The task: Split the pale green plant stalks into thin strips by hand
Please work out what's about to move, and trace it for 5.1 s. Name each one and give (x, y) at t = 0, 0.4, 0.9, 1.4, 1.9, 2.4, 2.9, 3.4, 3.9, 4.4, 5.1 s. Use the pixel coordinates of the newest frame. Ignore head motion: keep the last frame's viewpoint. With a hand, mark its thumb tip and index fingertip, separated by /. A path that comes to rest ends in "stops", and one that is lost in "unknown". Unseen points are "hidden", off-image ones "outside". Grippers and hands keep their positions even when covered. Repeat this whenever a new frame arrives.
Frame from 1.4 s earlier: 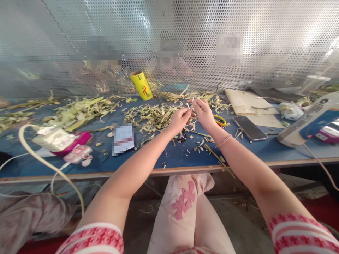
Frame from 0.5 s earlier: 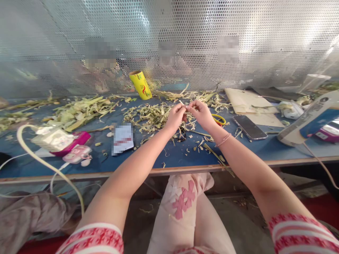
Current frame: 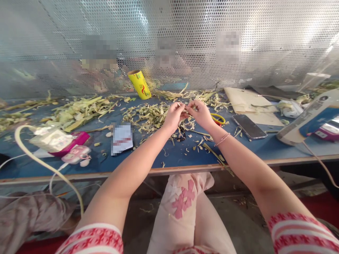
pale green plant stalk: (185, 106) (184, 108) (184, 106) (188, 105) (188, 106) (189, 107) (190, 106) (190, 108) stops
left hand: (186, 103)/(184, 106) (185, 100)/(182, 109) (184, 104)/(186, 107) (187, 108)/(188, 103) (189, 109)/(188, 104) (190, 106)/(187, 104) (187, 105)/(185, 101) (187, 106)/(185, 102) (190, 110)/(187, 105) (188, 114)/(187, 106) (186, 113)/(188, 105)
right hand: (186, 108)/(189, 109) (184, 109)/(188, 112) (185, 106)/(191, 111) (188, 104)/(193, 111) (187, 106)/(191, 112) (185, 103)/(192, 111) (194, 96)/(194, 105) (194, 97)/(196, 105) (195, 96)/(198, 104) (194, 97)/(198, 104) (197, 95)/(200, 103)

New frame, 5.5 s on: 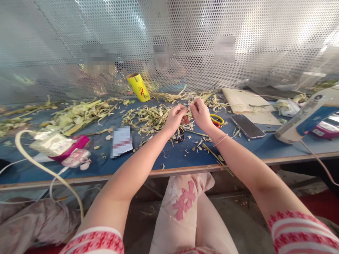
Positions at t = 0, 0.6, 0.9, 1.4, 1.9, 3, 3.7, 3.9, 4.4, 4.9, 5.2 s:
pale green plant stalk: (189, 109) (189, 110) (190, 107) (184, 108) (185, 107) (182, 106) (185, 108) stops
left hand: (189, 106)/(187, 111) (187, 105)/(186, 110) (185, 111)/(187, 109) (182, 109)/(182, 109) (180, 105)/(179, 109) (182, 104)/(182, 105) (182, 101)/(180, 109) (185, 104)/(183, 108) (184, 102)/(185, 108) (185, 106)/(185, 106) (188, 107)/(186, 107)
right hand: (188, 103)/(194, 107) (190, 103)/(194, 107) (190, 101)/(194, 106) (185, 109)/(188, 110) (193, 100)/(196, 105) (182, 111)/(184, 112) (185, 109)/(186, 109) (186, 107)/(186, 109) (184, 108)/(187, 111) stops

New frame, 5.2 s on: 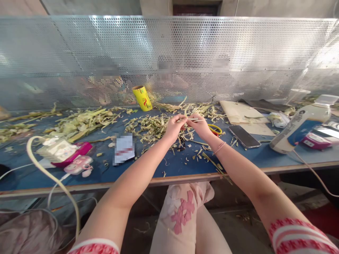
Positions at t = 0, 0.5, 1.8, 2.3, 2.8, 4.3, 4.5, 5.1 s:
right hand: (184, 120)/(188, 122) (191, 115)/(192, 113) (188, 118)/(187, 114) (189, 117)/(187, 115) (191, 112)/(188, 115) (189, 117)/(190, 116) (189, 116)/(188, 116) (193, 110)/(189, 117)

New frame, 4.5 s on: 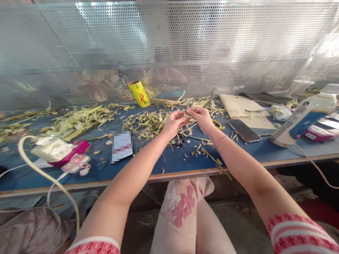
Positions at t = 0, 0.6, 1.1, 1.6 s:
right hand: (187, 111)/(186, 111) (191, 105)/(187, 112) (189, 107)/(194, 116) (188, 106)/(195, 115)

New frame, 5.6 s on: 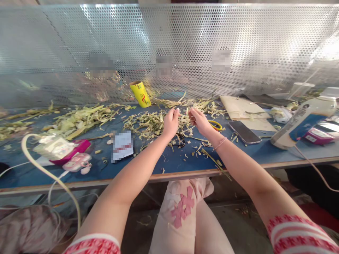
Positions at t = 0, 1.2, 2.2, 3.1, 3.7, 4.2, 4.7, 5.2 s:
right hand: (189, 106)/(189, 114) (184, 115)/(188, 118) (183, 111)/(186, 114) (185, 115)/(186, 118) (187, 113)/(190, 117) (187, 111)/(191, 115) stops

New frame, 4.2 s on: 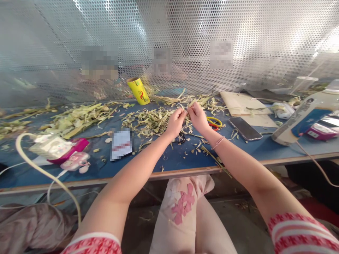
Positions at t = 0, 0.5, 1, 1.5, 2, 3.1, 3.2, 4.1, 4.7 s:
left hand: (189, 109)/(183, 119) (186, 106)/(180, 117) (191, 111)/(185, 120) (185, 106)/(181, 116) (182, 104)/(180, 113) (188, 111)/(185, 117) (188, 111)/(185, 117) (182, 106)/(181, 113) (188, 111)/(185, 114)
right hand: (187, 107)/(191, 112) (184, 107)/(188, 111) (186, 106)/(191, 110) (185, 110)/(190, 113) (185, 115)/(185, 115) (184, 107)/(189, 114) (184, 107)/(190, 114) (186, 104)/(192, 112) (189, 104)/(193, 110)

